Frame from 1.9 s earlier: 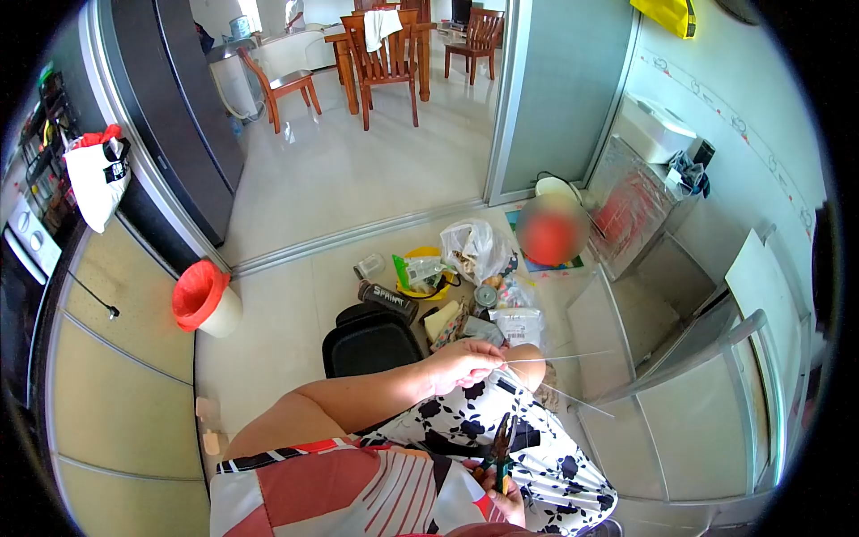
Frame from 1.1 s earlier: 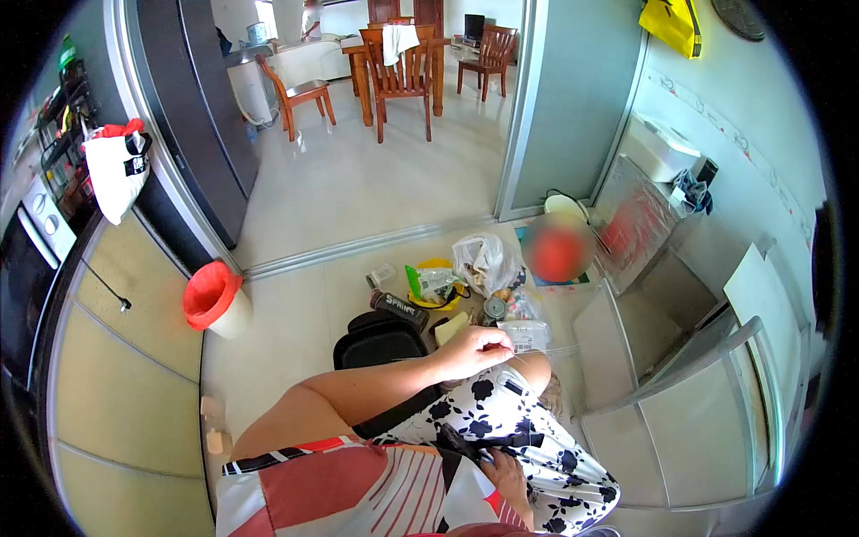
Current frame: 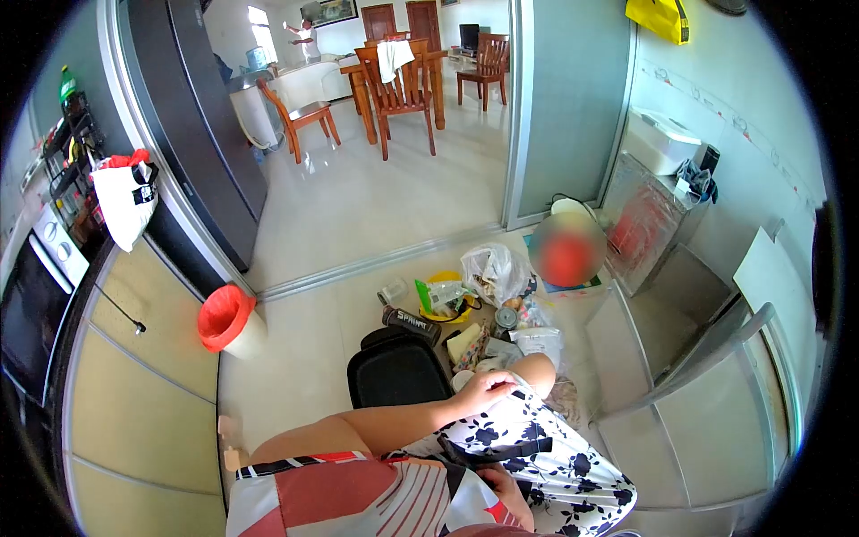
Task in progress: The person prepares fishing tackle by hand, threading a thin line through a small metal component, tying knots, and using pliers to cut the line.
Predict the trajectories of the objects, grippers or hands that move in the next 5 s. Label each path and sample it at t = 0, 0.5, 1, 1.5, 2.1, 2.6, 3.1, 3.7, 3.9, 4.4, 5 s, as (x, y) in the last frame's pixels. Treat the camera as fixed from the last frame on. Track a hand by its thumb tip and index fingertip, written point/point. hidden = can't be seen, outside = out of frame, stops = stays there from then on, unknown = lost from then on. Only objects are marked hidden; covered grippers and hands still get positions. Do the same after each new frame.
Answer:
pliers with green and yellow handles: (466, 459) (465, 458) (466, 457) (465, 460) (465, 459) (466, 461) (465, 460) (465, 461) (465, 461) (464, 460) (507, 456)
left hand: (514, 387)/(515, 384) (514, 388)/(516, 385) (513, 387)/(515, 383) (512, 387)/(514, 384) (514, 386)/(515, 382) (518, 388)/(518, 383) (519, 386)/(518, 382) (515, 388)/(518, 383) (515, 389)/(517, 383) (514, 382)/(516, 382) (509, 367)/(511, 377)
right hand: (473, 484)/(476, 477) (476, 485)/(478, 474) (476, 483)/(479, 475) (476, 482)/(479, 475) (476, 482)/(479, 475) (474, 481)/(478, 475) (476, 481)/(479, 476) (475, 480)/(478, 474) (475, 481)/(478, 474) (479, 486)/(478, 475) (499, 485)/(496, 477)

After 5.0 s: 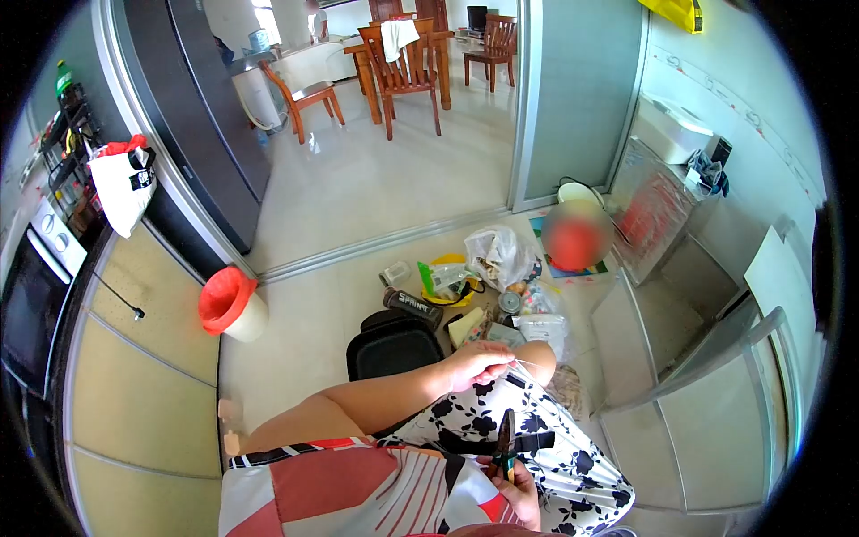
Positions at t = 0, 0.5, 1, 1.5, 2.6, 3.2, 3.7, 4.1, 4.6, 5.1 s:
pliers with green and yellow handles: (505, 450) (526, 445) (527, 442) (529, 445) (529, 436) (523, 449) stops
thin fishing wire: (518, 362) (520, 365) (518, 363) (520, 364) (511, 345) (526, 356) (524, 357) (526, 359) (528, 366) (372, 184)
left hand: (510, 356)/(512, 367) (511, 362)/(513, 372) (510, 361)/(514, 370) (510, 357)/(514, 370) (502, 343)/(504, 352) (515, 356)/(518, 364) (513, 355)/(516, 365) (515, 358)/(518, 368) (518, 364)/(522, 374) (361, 185)/(364, 187)
right hand: (494, 480)/(492, 472) (505, 475)/(508, 468) (506, 474)/(508, 463) (509, 476)/(509, 462) (511, 472)/(512, 453) (506, 484)/(502, 467) (504, 483)/(501, 464) (502, 483)/(501, 464) (504, 484)/(503, 464) (501, 477)/(500, 462)

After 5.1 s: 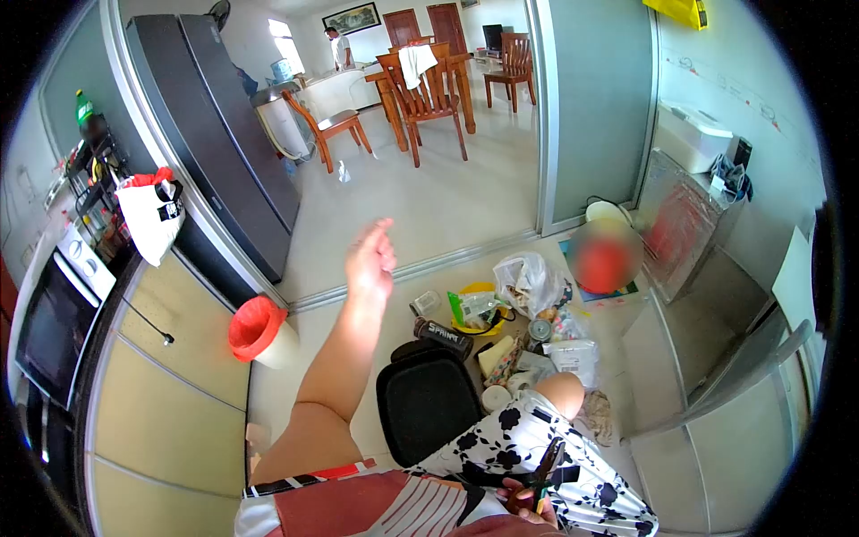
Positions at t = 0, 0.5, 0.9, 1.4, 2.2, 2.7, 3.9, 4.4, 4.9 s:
pliers with green and yellow handles: (542, 478) (539, 461) (538, 455) (535, 456) (554, 494) (561, 491) (559, 465) (544, 473) (516, 479)
thin fishing wire: (392, 222) (330, 191) (333, 176) (317, 197) (577, 341) hidden (501, 391) (480, 395) (553, 395)
left hand: (381, 223)/(384, 225) (326, 193)/(331, 191) (331, 175)/(334, 175) (313, 197)/(313, 199) (571, 342)/(575, 340) (542, 366)/(546, 373) (556, 420)/(562, 411) (556, 406)/(557, 401) (546, 386)/(547, 397)
right hand: (520, 510)/(521, 495) (522, 498)/(521, 483) (522, 496)/(520, 481) (522, 498)/(519, 481) (528, 530)/(531, 515) (532, 523)/(540, 499) (528, 496)/(539, 474) (520, 507)/(531, 486) (499, 515)/(509, 500)

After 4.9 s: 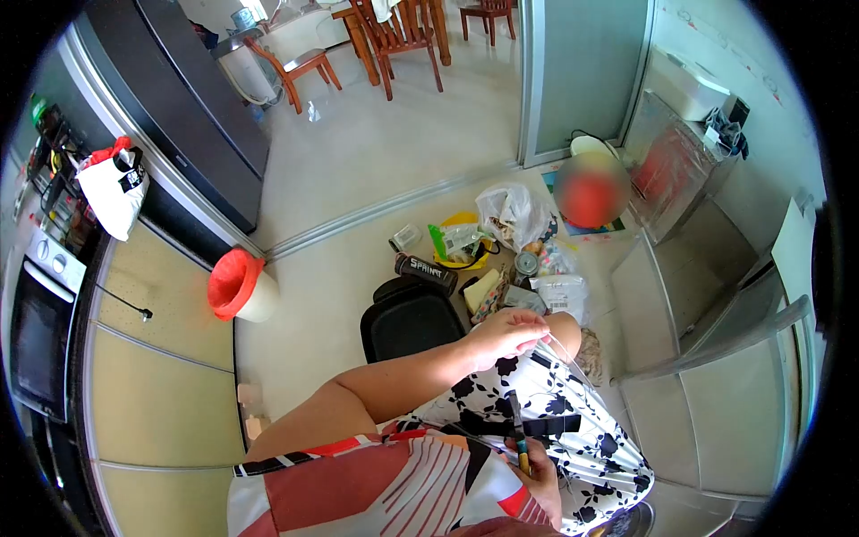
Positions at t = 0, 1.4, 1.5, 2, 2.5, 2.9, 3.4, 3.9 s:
pliers with green and yellow handles: (518, 431) (488, 432) (482, 426) (476, 432) (497, 434) stops
thin fishing wire: (553, 340) (563, 345) (565, 345) (564, 355) (570, 386) (576, 407) (575, 402) (570, 413)
left hand: (546, 329)/(547, 341) (553, 340)/(556, 347) (553, 338)/(557, 347) (559, 349)/(560, 359) (566, 391)/(567, 390) (571, 411)/(568, 407) (567, 407)/(566, 403) (562, 419)/(561, 413)
right hand: (501, 467)/(509, 450) (499, 455)/(502, 443) (490, 451)/(498, 439) (488, 453)/(494, 441) (561, 431)/(566, 424) (578, 415)/(585, 409) (573, 411)/(580, 404) (575, 421)/(580, 418)

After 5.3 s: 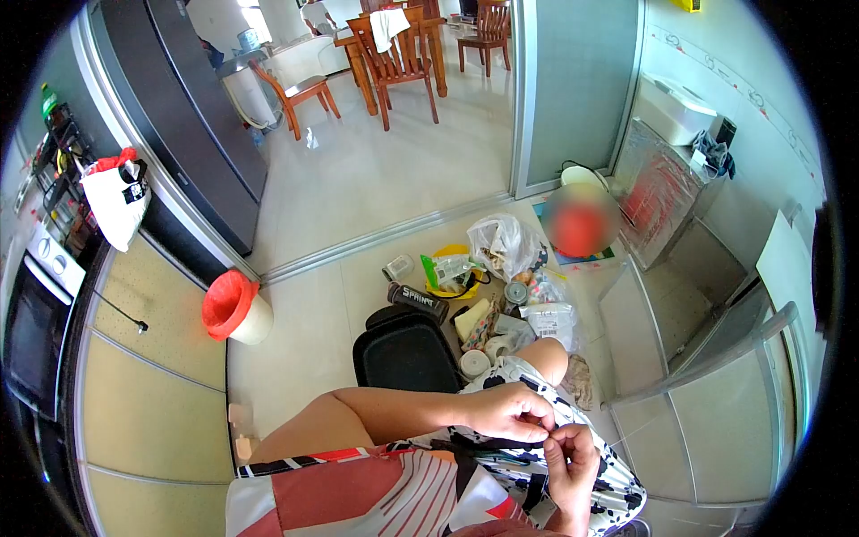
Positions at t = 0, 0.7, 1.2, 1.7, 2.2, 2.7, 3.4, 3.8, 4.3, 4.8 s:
thin fishing wire: (550, 435) (548, 441) (548, 442) (557, 425) (563, 399) (572, 400) (555, 397) stops
left hand: (544, 440)/(544, 436) (541, 447)/(539, 440) (539, 448)/(535, 443) (547, 431)/(548, 431) (544, 406)/(554, 401) (554, 406)/(566, 398) (535, 406)/(547, 395) stops
right hand: (547, 440)/(557, 441) (548, 444)/(555, 442) (550, 445)/(554, 438) (567, 430)/(569, 425) (572, 407)/(573, 397) (577, 405)/(578, 399) (564, 401)/(563, 396) stops

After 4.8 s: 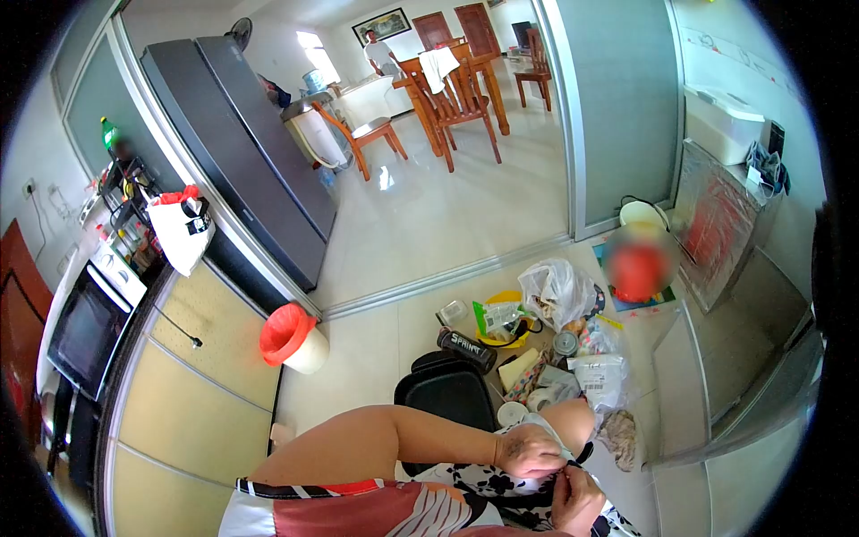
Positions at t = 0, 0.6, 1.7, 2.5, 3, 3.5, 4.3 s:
right hand: (566, 474)/(569, 467) (567, 477)/(568, 470) (566, 478)/(567, 475) (567, 476)/(569, 472) (563, 480)/(563, 477) stops

